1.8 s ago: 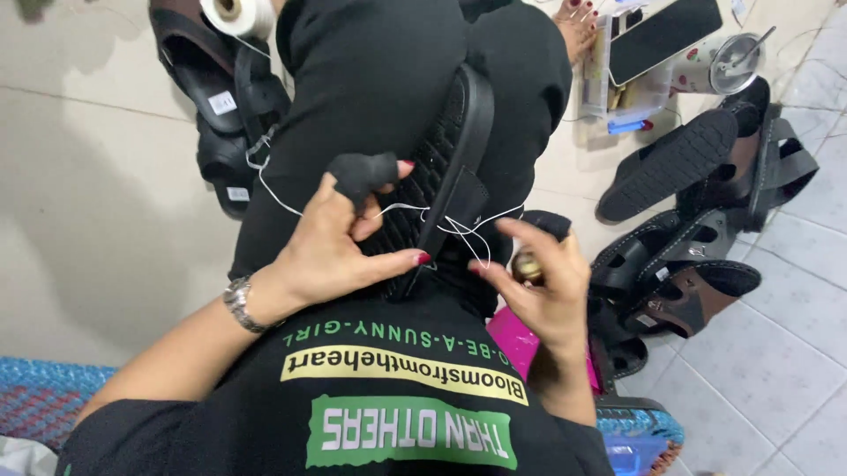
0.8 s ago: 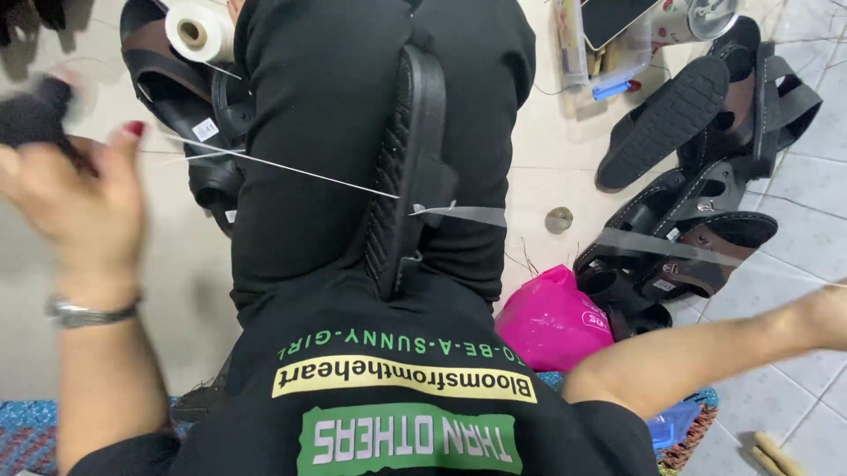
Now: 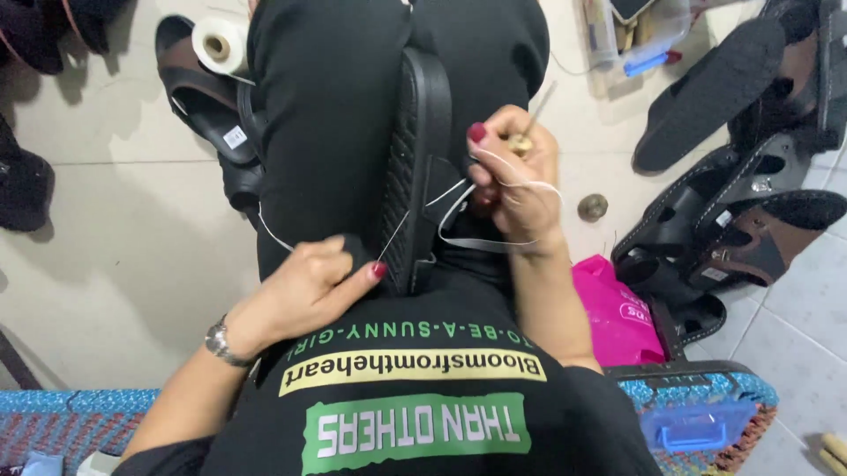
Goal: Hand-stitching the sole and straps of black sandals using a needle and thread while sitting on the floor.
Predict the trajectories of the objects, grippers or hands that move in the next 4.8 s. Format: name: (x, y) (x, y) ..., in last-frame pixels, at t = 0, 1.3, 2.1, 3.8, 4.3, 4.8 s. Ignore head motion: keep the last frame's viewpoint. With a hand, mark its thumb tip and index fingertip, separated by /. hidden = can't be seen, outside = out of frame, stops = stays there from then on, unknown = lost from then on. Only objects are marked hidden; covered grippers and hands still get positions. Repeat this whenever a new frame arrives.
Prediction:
black sandal with white stitching thread: (417, 172) (423, 197) (426, 180) (362, 171) stops
wooden-handled stitching awl: (521, 140) hidden hidden (798, 249) (464, 237) (479, 135)
white thread: (447, 196) (417, 235) (403, 212) (428, 195) (375, 205) (383, 198)
left hand: (372, 274)/(330, 293) (409, 263)/(406, 138) (399, 242)/(390, 220) (201, 124)/(176, 160) (266, 252)/(271, 229) (293, 292)/(285, 306)
right hand: (483, 140)/(492, 162) (467, 250)/(427, 208) (451, 219)/(433, 198) (783, 224)/(800, 219) (443, 240)/(443, 211) (451, 132)/(458, 140)

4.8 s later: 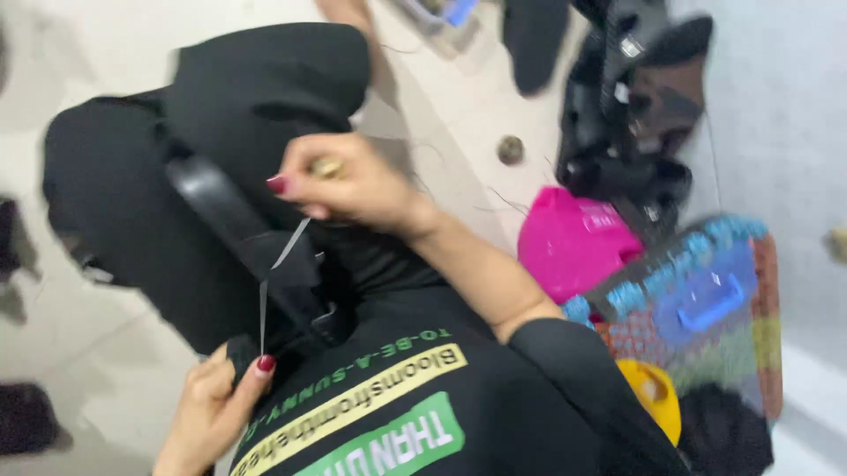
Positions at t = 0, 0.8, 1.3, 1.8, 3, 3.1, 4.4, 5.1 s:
black sandal with white stitching thread: (254, 245) (318, 231) (321, 235) (313, 228) (308, 232) (313, 232) (316, 226) (324, 228)
wooden-handled stitching awl: (326, 168) (388, 223) (373, 243) (354, 227) (418, 227) (450, 227) (397, 207) (449, 125)
white thread: (281, 258) (323, 257) (323, 257) (274, 280) (329, 245) (334, 244) (326, 246) (333, 232)
left hand: (259, 369)/(259, 384) (336, 297)/(271, 177) (344, 296)/(286, 184) (282, 323)/(278, 311) (338, 284)/(264, 222) (316, 281)/(245, 226) (333, 274)/(275, 223) (286, 263)/(244, 233)
right hand: (297, 178)/(309, 181) (399, 240)/(337, 229) (388, 255)/(323, 240) (369, 234)/(345, 220) (407, 258)/(389, 227) (436, 256)/(425, 236) (376, 236)/(368, 223) (390, 130)/(385, 125)

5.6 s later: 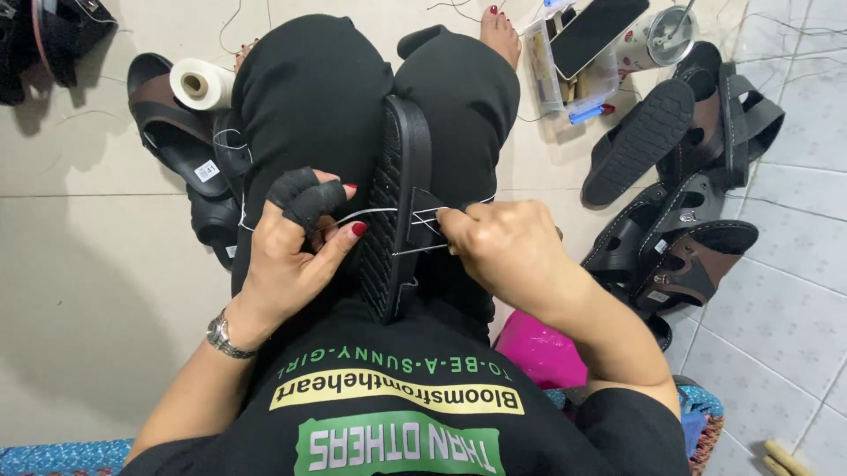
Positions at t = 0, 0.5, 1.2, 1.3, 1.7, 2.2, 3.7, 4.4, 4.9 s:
black sandal with white stitching thread: (400, 206) (400, 206) (400, 206) (400, 206) (400, 206) (400, 206) (406, 196) (400, 203) (418, 204)
wooden-handled stitching awl: (663, 192) (753, 215) (505, 254) (525, 239) (504, 175) hidden hidden (479, 210) (483, 233)
white thread: (423, 217) (422, 213) (412, 222) (416, 223) (426, 213) (413, 228) (389, 207) (408, 214) (425, 218)
left hand: (357, 222)/(348, 184) (255, 203)/(242, 196) (370, 263)/(336, 251) (363, 279)/(341, 294) (356, 298)/(317, 320) (352, 257)/(321, 130) (415, 251)/(375, 221) (391, 254)/(364, 179) (411, 252)/(377, 190)
right hand: (462, 235)/(451, 222) (738, 188)/(706, 180) (459, 250)/(456, 249) (478, 253)/(471, 258) (462, 156)/(466, 168) (467, 241)/(431, 206) (439, 216)/(422, 197) (457, 237)/(455, 226) (480, 246)/(479, 235)

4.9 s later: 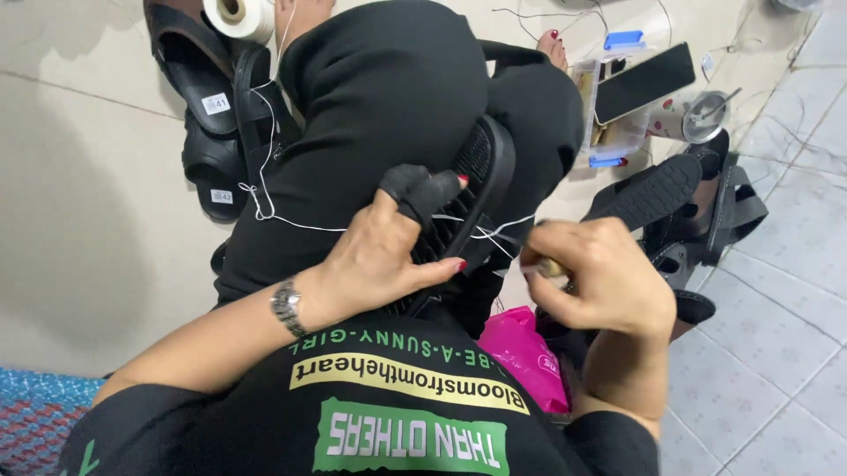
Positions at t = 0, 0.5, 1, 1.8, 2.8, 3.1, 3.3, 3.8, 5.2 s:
black sandal with white stitching thread: (461, 212) (439, 205) (439, 205) (439, 205) (462, 214) (468, 211) (468, 211) (458, 209) (437, 202)
wooden-handled stitching awl: (548, 268) (566, 274) (584, 279) (629, 229) (579, 231) (550, 232) (528, 223) (573, 269) (760, 304)
white thread: (484, 234) (468, 220) (494, 232) (440, 205) (473, 223) (475, 220) (462, 208) (482, 220) (483, 209)
left hand: (463, 264)/(447, 193) (159, 85)/(119, 58) (426, 281)/(443, 266) (155, 133)/(121, 158) (460, 260)/(480, 151) (399, 262)/(420, 250) (435, 229)/(441, 211) (447, 240)/(448, 177) (215, 85)/(185, 96)
right hand: (530, 276)/(530, 265) (797, 303)/(780, 310) (518, 268)/(517, 265) (611, 235)/(612, 230) (500, 246)/(489, 209) (604, 211)/(614, 193) (507, 236)/(522, 215) (581, 294)/(569, 249) (800, 294)/(820, 313)

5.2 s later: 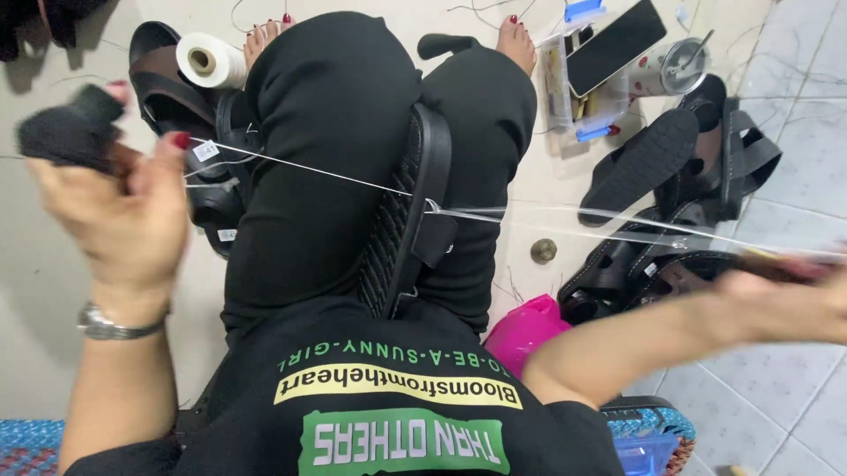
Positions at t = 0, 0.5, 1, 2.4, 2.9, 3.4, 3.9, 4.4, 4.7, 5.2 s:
black sandal with white stitching thread: (410, 212) (410, 212) (410, 212) (422, 177) (414, 201) (420, 199) (407, 191) (408, 197) (393, 201) (414, 201)
wooden-handled stitching awl: (768, 264) (529, 234) (542, 194) (527, 188) (495, 230) (489, 226) (439, 207) (464, 236) (525, 266) (522, 229)
white thread: (434, 208) (453, 206) (448, 197) (422, 223) (422, 223) (422, 223) (391, 216) (405, 216) (412, 217) (439, 223)
left hand: (169, 134)/(137, 149) (400, 251)/(360, 245) (386, 248)/(341, 270) (381, 286)/(352, 274) (376, 250)/(390, 133) (399, 245)/(424, 141) (360, 246)/(355, 229) (404, 235)/(377, 226) (362, 235)/(335, 162) (408, 240)/(396, 172)
right hand: (812, 247)/(839, 265) (476, 237)/(480, 199) (499, 172)/(500, 186) (480, 171)/(501, 102) (477, 234)/(445, 208) (481, 235)/(443, 203) (451, 219)/(451, 195) (488, 253)/(440, 211) (493, 287)/(503, 233) (491, 257)/(488, 227)

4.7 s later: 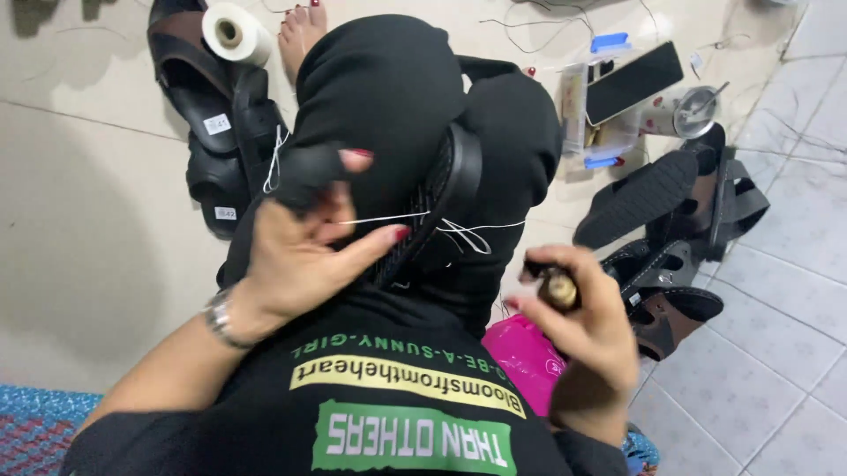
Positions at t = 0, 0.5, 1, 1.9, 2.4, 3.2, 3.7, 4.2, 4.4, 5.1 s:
black sandal with white stitching thread: (434, 209) (455, 212) (450, 208) (450, 208) (450, 208) (448, 200) (449, 193) (449, 192) (457, 189) (450, 201)
wooden-handled stitching awl: (559, 287) (562, 252) (765, 308) (573, 193) (612, 237) (522, 227) (491, 214) (479, 210) (503, 221) (538, 239)
white thread: (453, 227) (474, 236) (464, 210) (476, 219) (476, 203) (435, 203) (435, 203) (447, 191) (445, 202) (472, 209)
left hand: (397, 240)/(384, 165) (439, 249)/(443, 181) (275, 156)/(238, 142) (406, 272)/(360, 281) (83, 277)/(44, 276) (419, 237)/(465, 111) (436, 234)/(475, 127) (427, 212)/(431, 194) (451, 230)/(422, 209) (435, 239)/(440, 168)
right hand: (517, 304)/(533, 252) (520, 274)/(519, 244) (731, 255)/(731, 258) (543, 189)/(544, 195) (616, 222)/(630, 200) (512, 236)/(482, 201) (492, 227)/(469, 196) (483, 213)/(483, 198) (498, 228)/(475, 204) (519, 230)/(522, 207)

